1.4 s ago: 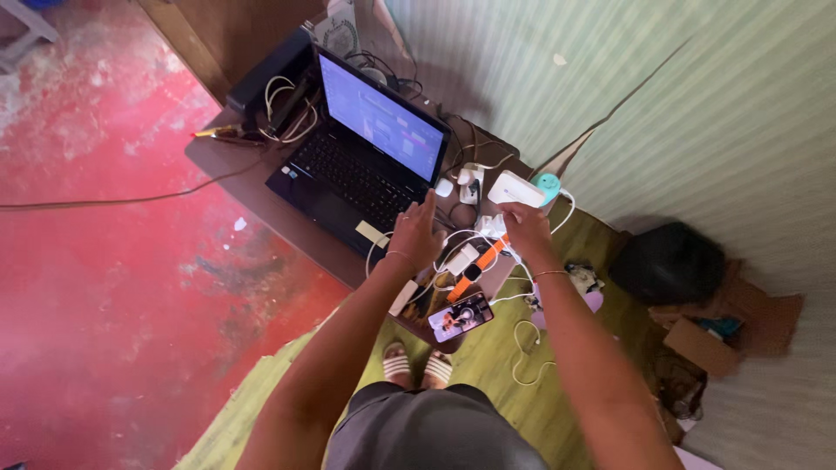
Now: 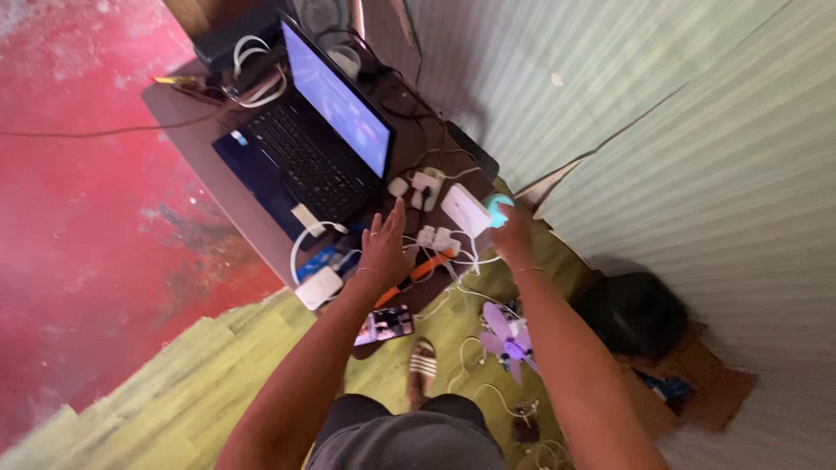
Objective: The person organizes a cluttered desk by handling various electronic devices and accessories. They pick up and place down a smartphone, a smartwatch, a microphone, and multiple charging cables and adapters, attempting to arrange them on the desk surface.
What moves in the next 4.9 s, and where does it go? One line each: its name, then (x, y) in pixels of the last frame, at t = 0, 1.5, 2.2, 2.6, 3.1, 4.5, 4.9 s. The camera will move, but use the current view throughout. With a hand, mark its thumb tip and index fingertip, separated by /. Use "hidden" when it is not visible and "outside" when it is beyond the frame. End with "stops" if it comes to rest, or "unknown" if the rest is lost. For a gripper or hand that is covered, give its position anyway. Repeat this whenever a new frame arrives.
small teal gadget: (499, 210) (496, 211) (495, 202) (486, 185) (477, 180) stops
left hand: (416, 250)/(399, 198) (429, 255)/(406, 211) (418, 254)/(393, 215) (415, 249)/(387, 212) (409, 242)/(378, 207) (334, 239)/(305, 204) (270, 236)/(246, 200)
right hand: (490, 227)/(499, 204) (490, 232)/(508, 191) (489, 216)/(504, 187) (483, 197)/(496, 168) (472, 195)/(484, 164) (411, 201)/(419, 195) (331, 202)/(342, 206)

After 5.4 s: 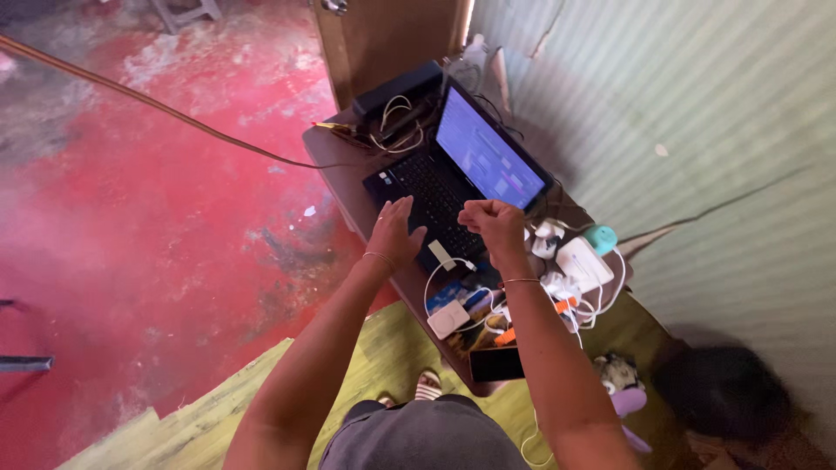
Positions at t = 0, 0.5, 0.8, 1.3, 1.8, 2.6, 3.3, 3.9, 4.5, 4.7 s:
black wireless microphone: (405, 124) (405, 124) (405, 124) (403, 107) (406, 118) (400, 87) (436, 112) (407, 131) (399, 133) (387, 128)
black microphone battery cover: hidden hidden hidden hidden hidden hidden (439, 178) (422, 180) (392, 197) (387, 195)
left hand: (422, 230)/(407, 196) (409, 170)/(397, 145) (398, 148)/(391, 138) (392, 129)/(383, 122) (391, 141)/(385, 126) (407, 118)/(397, 122) (441, 155)/(446, 154) (410, 113)/(414, 125) (405, 113)/(413, 118) (405, 106)/(399, 113)
right hand: (468, 201)/(465, 207) (451, 167)/(454, 186) (434, 144)/(443, 171) (427, 144)/(424, 155) (423, 150)/(426, 162) (447, 145)/(438, 164) (459, 146)/(436, 150) (440, 156)/(418, 183) (374, 175)/(381, 179) (364, 175)/(373, 185)

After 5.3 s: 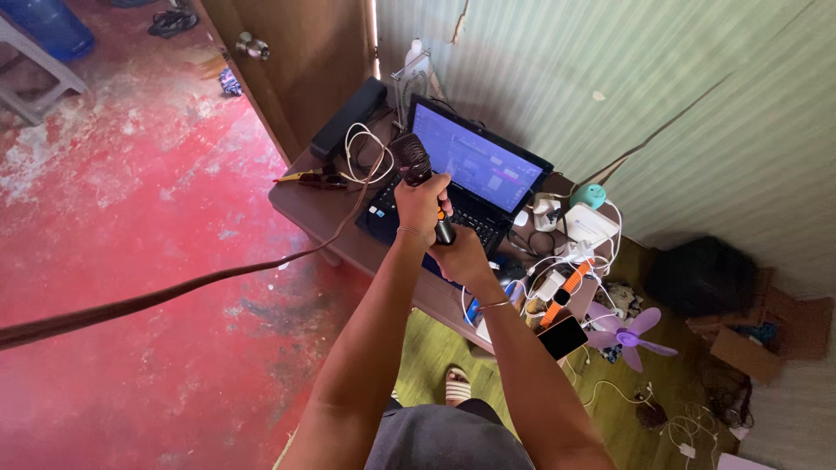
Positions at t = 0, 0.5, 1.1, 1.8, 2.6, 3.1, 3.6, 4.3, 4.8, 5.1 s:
black wireless microphone: (426, 189) (430, 187) (451, 193) (435, 189) (456, 179) (442, 204) (461, 225) (512, 262) (495, 254) (465, 233)
black microphone battery cover: (447, 239) (451, 237) (471, 262) (460, 233) (486, 222) (475, 255) (497, 277) (538, 316) (521, 316) (510, 305)
left hand: (448, 176)/(441, 182) (452, 178)/(445, 182) (473, 173)/(465, 178) (461, 168)/(452, 183) (485, 195)/(467, 174) (461, 225)/(454, 207) (481, 246)/(475, 228) (533, 285)/(526, 268) (514, 270)/(508, 254) (479, 242)/(477, 228)
right hand: (422, 241)/(438, 253) (437, 236)/(447, 242) (440, 254)/(448, 255) (446, 231)/(457, 224) (467, 231)/(497, 207) (456, 256)/(483, 231) (477, 279)/(505, 253) (516, 319)/(542, 294) (503, 320)/(528, 292) (501, 316)/(522, 296)

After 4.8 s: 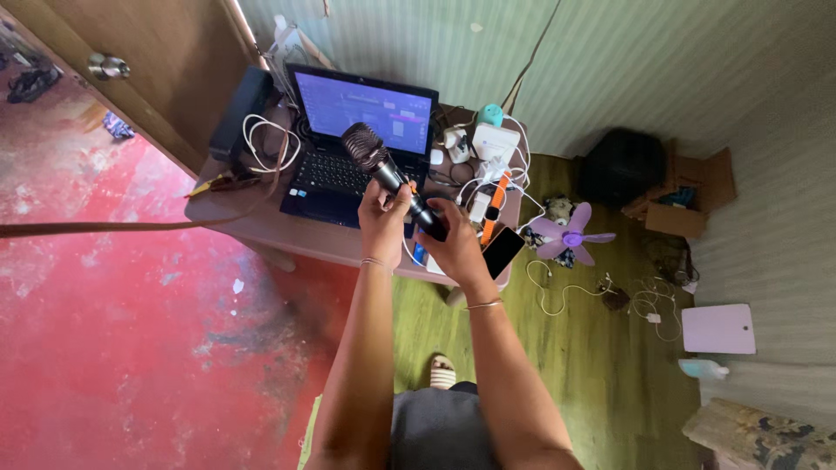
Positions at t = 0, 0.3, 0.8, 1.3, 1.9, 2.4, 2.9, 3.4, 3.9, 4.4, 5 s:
black wireless microphone: (391, 179) (360, 170) (335, 160) (339, 123) (378, 141) (376, 159) (374, 191) (382, 191) (380, 176) (379, 185) (395, 195)
black microphone battery cover: (434, 227) (425, 223) (443, 197) (424, 202) (409, 205) (381, 229) (376, 252) (405, 214) (391, 228) hidden hidden
pink cylindrical battery: hidden hidden hidden hidden (378, 186) (377, 203) (376, 218) (375, 232) (373, 213) hidden hidden
left hand: (409, 185)/(402, 175) (371, 172)/(368, 161) (328, 151)/(332, 139) (336, 121)/(353, 125) (364, 133)/(395, 136) (390, 165)/(391, 168) (390, 204)/(386, 202) (384, 184)/(391, 208) (372, 169)/(391, 189) (375, 188)/(388, 207) (399, 216)/(397, 217)
right hand: (420, 236)/(433, 204) (420, 235)/(432, 211) (413, 192)/(413, 184) (384, 199)/(394, 187) (384, 204)/(388, 189) (372, 237)/(368, 202) (375, 263)/(374, 228) (387, 220)/(391, 206) (374, 230)/(375, 212) (367, 246)/(378, 208) (371, 263)/(386, 207)

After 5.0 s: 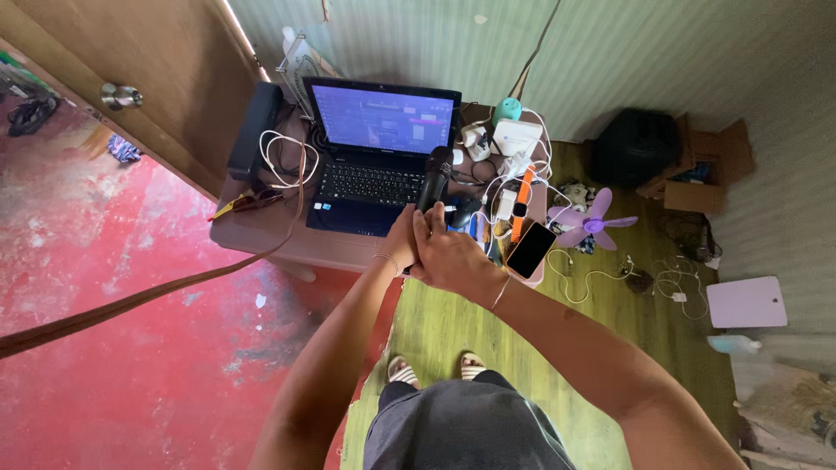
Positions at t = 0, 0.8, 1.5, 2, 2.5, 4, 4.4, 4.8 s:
black wireless microphone: (430, 198) (428, 207) (403, 192) (380, 190) (349, 189) (350, 268) (336, 291) (286, 322)
black microphone battery cover: hidden hidden (438, 241) (453, 274) (446, 250) (412, 313) (405, 329) (355, 351)
pink cylindrical battery: hidden hidden (419, 225) (436, 217) (432, 186) (393, 244) (377, 268) (323, 299)
left hand: (433, 219)/(430, 220) (431, 219)/(436, 222) (416, 198)/(416, 211) (369, 194)/(387, 204) (371, 199)/(365, 198) (356, 276)/(355, 278) (340, 291)/(343, 296) (292, 316)/(298, 329)
right hand: (415, 270)/(426, 211) (428, 264)/(429, 216) (417, 239)/(417, 211) (458, 212)/(443, 208) (451, 193)/(441, 183) (404, 254)/(400, 254) (391, 273)/(384, 265) (333, 302)/(336, 302)

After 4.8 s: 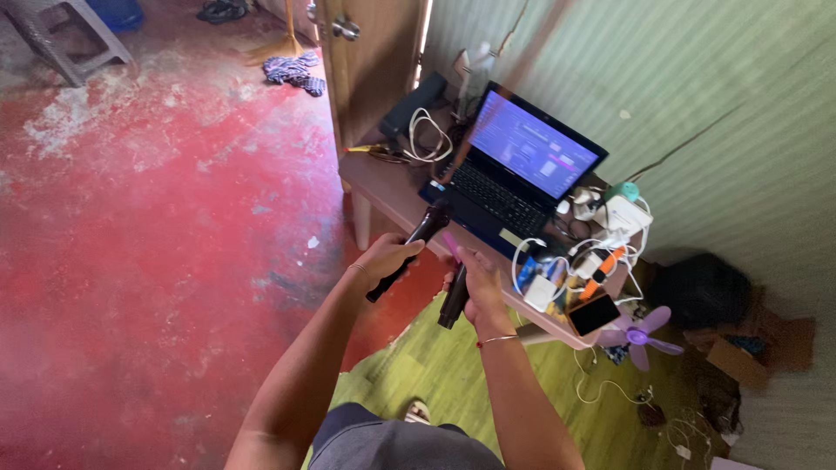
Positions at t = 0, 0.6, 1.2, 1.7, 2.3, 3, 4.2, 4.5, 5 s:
black wireless microphone: (410, 247) (340, 190) (345, 121) (376, 76) (399, 38) (375, 23) (355, 56) (355, 51) (354, 47)
black microphone battery cover: (455, 298) (365, 234) (359, 168) (381, 130) (382, 85) (362, 76) (368, 107) (359, 99) (345, 89)
pink cylindrical battery: (452, 244) (384, 180) (376, 119) (399, 87) (399, 43) (379, 41) (403, 79) (391, 68) (375, 51)
left hand: (419, 244)/(413, 258) (346, 189)/(345, 198) (346, 111)/(354, 122) (374, 64)/(384, 87) (396, 41)/(404, 46) (383, 34)/(386, 26) (358, 62)/(361, 63) (361, 55)/(364, 56) (357, 48)/(364, 48)
right hand: (461, 249)/(457, 252) (381, 188)/(382, 184) (376, 124)/(380, 124) (400, 94)/(404, 89) (402, 47)/(407, 50) (380, 43)/(385, 46) (397, 80)/(402, 85) (385, 70)/(389, 75) (367, 53)/(369, 62)

